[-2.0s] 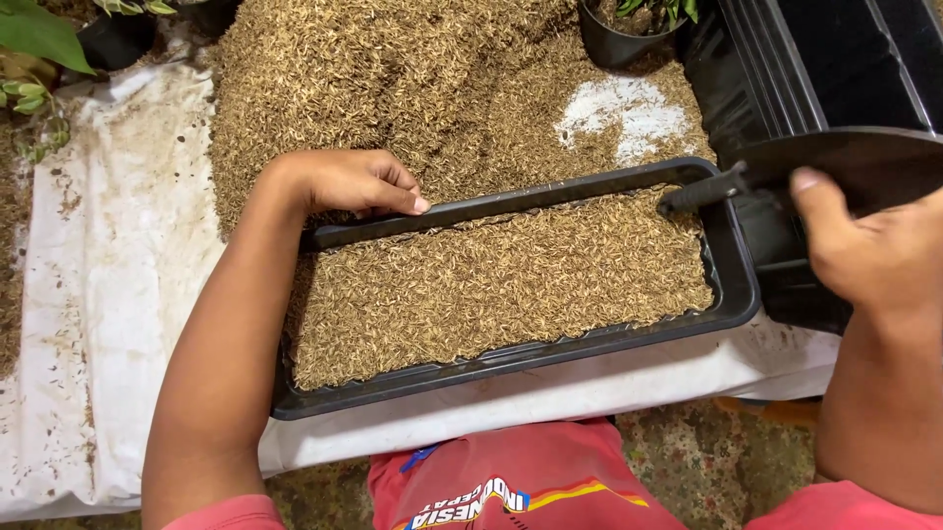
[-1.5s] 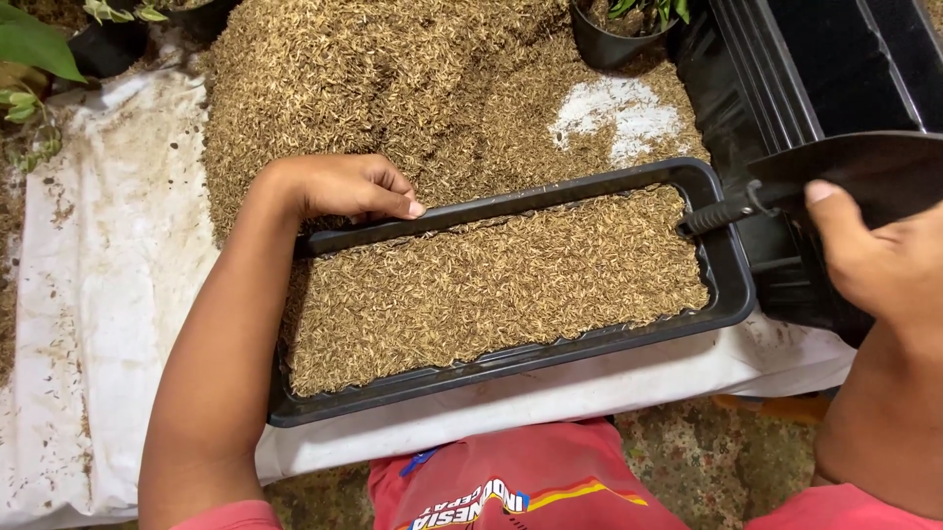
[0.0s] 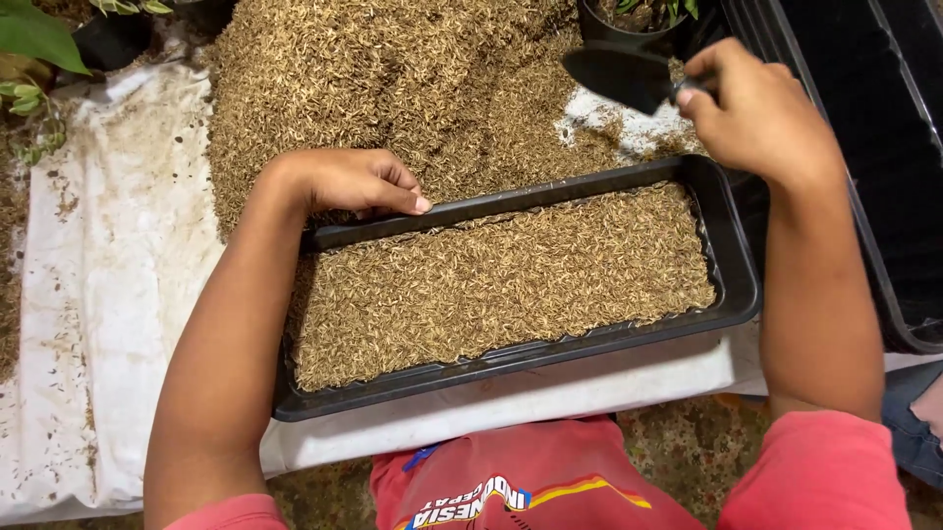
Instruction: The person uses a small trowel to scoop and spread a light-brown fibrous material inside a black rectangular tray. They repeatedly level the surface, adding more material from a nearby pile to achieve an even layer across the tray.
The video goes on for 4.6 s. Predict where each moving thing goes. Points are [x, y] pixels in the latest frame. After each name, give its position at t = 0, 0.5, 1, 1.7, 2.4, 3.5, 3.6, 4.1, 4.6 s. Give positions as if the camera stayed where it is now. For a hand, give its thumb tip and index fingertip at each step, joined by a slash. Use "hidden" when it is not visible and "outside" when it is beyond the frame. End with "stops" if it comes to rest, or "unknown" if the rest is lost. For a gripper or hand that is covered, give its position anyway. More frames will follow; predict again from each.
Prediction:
small black trowel: [648, 84] [577, 133] [611, 107] [658, 174] [660, 109] [635, 126] [646, 142] [660, 85] [559, 127]
black rectangular tray: [505, 287] [507, 287] [508, 287] [489, 297] [458, 302] stops
left hand: [420, 209]/[380, 206] [422, 208]/[391, 216] [423, 212]/[388, 217] [405, 215]/[374, 226] [367, 227]/[362, 246] stops
right hand: [684, 94]/[691, 72] [611, 133]/[601, 131] [648, 123]/[636, 107] [716, 191]/[686, 162] [705, 150]/[703, 111] [672, 153]/[658, 121] [685, 164]/[670, 130] [688, 125]/[693, 95] [583, 146]/[587, 128]

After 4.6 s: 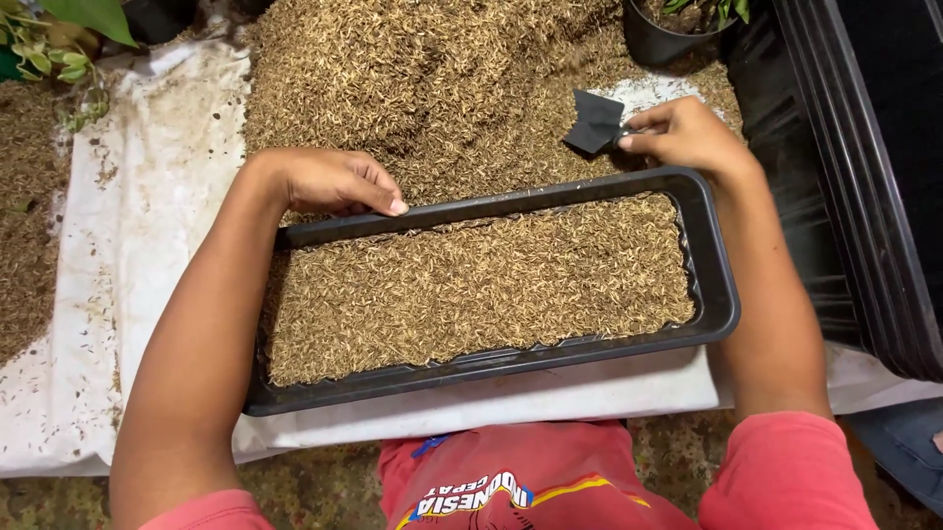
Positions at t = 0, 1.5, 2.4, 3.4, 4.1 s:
small black trowel: [598, 127] [609, 138] [577, 219] [601, 134] [517, 207]
left hand: [401, 212]/[388, 231] [404, 210]/[395, 226] [403, 210]/[395, 229] [402, 211]/[367, 219] [385, 204]/[385, 222]
right hand: [622, 147]/[626, 129] [637, 156]/[636, 134] [638, 235]/[611, 200] [635, 152]/[627, 135] [584, 217]/[557, 192]

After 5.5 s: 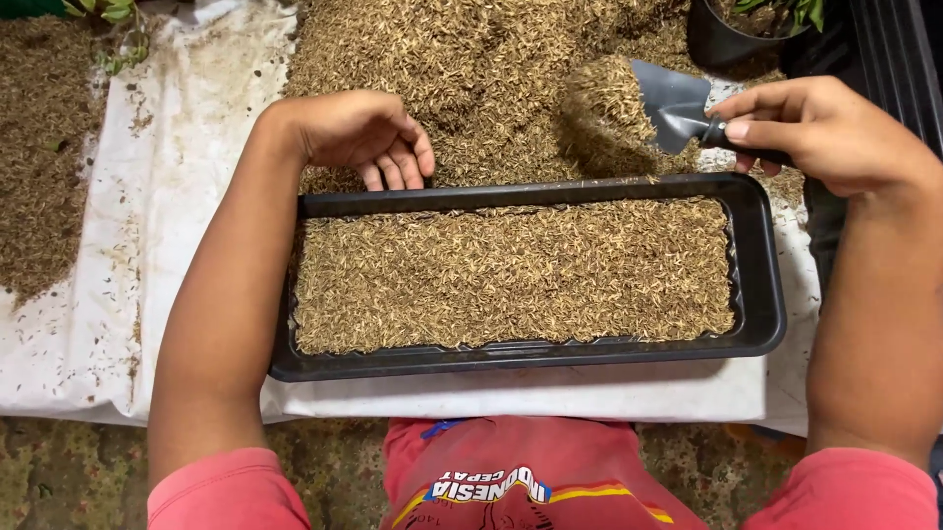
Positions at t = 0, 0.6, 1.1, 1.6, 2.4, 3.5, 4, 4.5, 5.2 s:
small black trowel: [675, 112] [425, 230] [763, 92] [772, 171] [754, 226] [835, 174] [787, 162] [771, 161] [770, 257]
left hand: [411, 131]/[428, 176] [402, 121]/[422, 176] [429, 188]/[423, 199] [428, 191]/[423, 204] [424, 193]/[419, 205] [425, 196]/[406, 204] [432, 195]/[408, 200] stops
right hand: [727, 134]/[709, 119] [487, 246]/[477, 214] [759, 124]/[739, 109] [750, 188]/[756, 170] [740, 247]/[737, 242] [808, 183]/[821, 200] [755, 172]/[770, 208] [732, 181]/[729, 174] [743, 270]/[736, 248]

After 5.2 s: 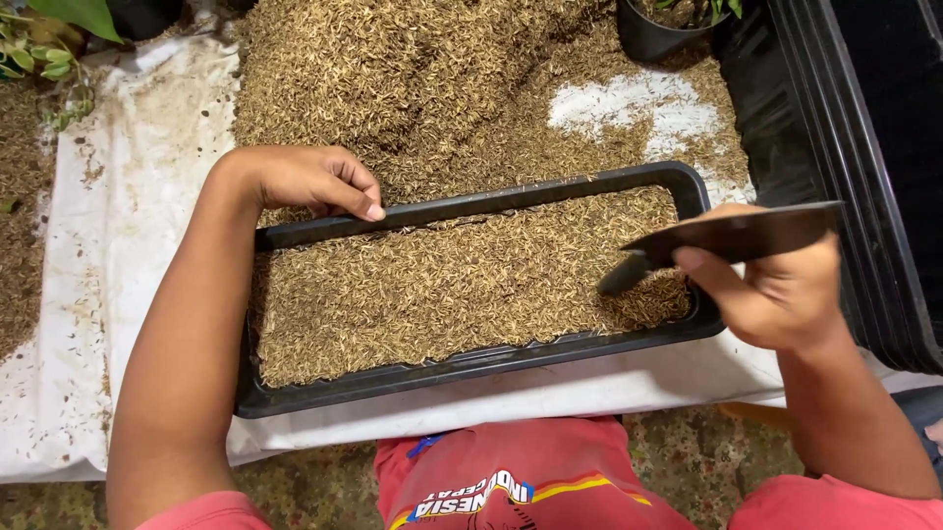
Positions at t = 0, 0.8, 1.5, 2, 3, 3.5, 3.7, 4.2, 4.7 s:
small black trowel: [700, 241] [764, 251] [759, 168] [777, 185] [806, 189] [789, 150] [760, 155] [715, 156] [671, 158]
black rectangular tray: [476, 289] [476, 288] [474, 289] [474, 290] [476, 288] [475, 288] [475, 289] [473, 290] [518, 283]
left hand: [382, 216]/[350, 223] [380, 217]/[356, 226] [380, 218]/[353, 227] [381, 216]/[354, 226] [380, 217]/[356, 229] [380, 217]/[359, 230] [379, 217]/[358, 229] [366, 217]/[354, 230] [410, 208]/[401, 218]
right hand: [676, 256]/[669, 236] [729, 243]/[726, 231] [722, 179]/[732, 174] [746, 198]/[749, 205] [775, 196]/[789, 206] [756, 158]/[762, 171] [735, 156]/[745, 158] [687, 163]/[688, 159] [661, 163]/[653, 140]

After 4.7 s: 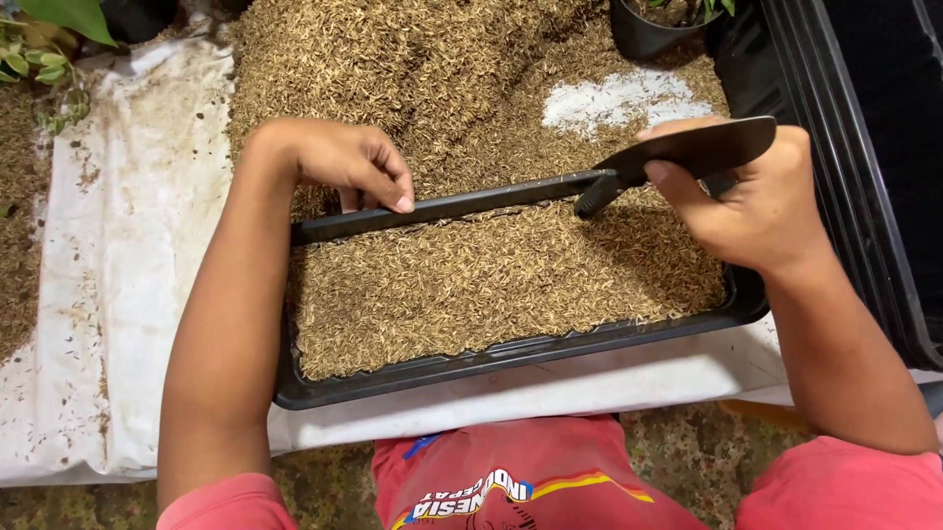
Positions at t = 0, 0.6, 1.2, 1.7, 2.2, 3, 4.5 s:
small black trowel: [663, 158] [667, 193] [646, 256] [605, 180] [588, 240] [553, 283] [494, 293]
left hand: [404, 208]/[396, 218] [425, 202]/[402, 215] [425, 205]/[391, 207] stops
right hand: [652, 163]/[645, 139] [651, 201]/[648, 182] [635, 254]/[622, 240] [606, 188]/[595, 171] [583, 245]/[569, 232] [548, 288]/[519, 281] [506, 281]/[466, 295]

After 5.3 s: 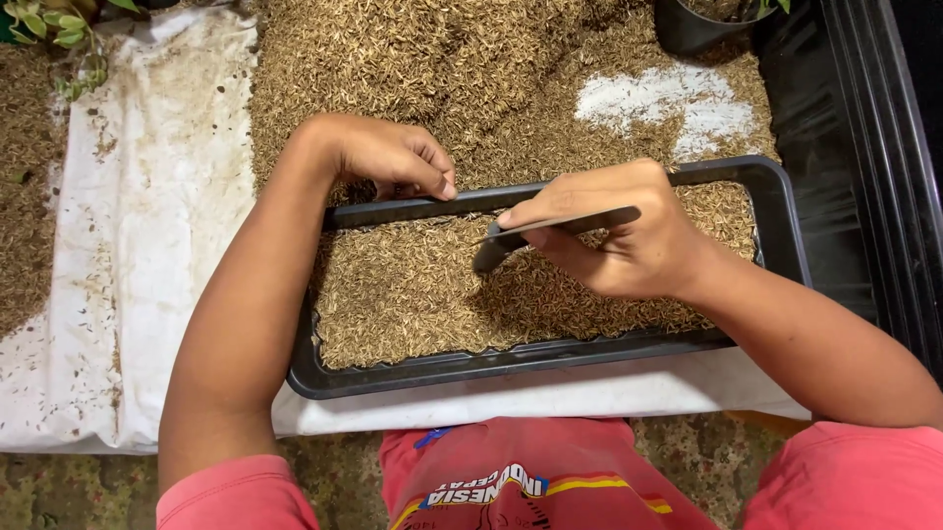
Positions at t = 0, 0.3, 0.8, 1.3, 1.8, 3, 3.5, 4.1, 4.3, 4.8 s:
small black trowel: [542, 228] [483, 251] [448, 272] [501, 261] [523, 302] [465, 194] [432, 218] [431, 260] [465, 258] [456, 240]
black rectangular tray: [541, 277] [541, 274] [541, 275] [540, 274] [540, 274] [577, 275] [584, 273] stops
left hand: [447, 199]/[417, 198] [440, 196]/[425, 208] [442, 201]/[423, 209] [440, 197]/[421, 205] [440, 198]/[421, 204] [457, 195]/[464, 198] [474, 201]/[465, 207] [481, 197]/[476, 209] stops
right hand: [528, 237]/[503, 232] [485, 241]/[451, 244] [482, 256]/[421, 271] [508, 253]/[471, 268] [529, 299]/[495, 312] [470, 203]/[433, 191] [440, 223]/[399, 222] [443, 253]/[396, 256] [473, 257]/[423, 260] [462, 232]/[424, 231]

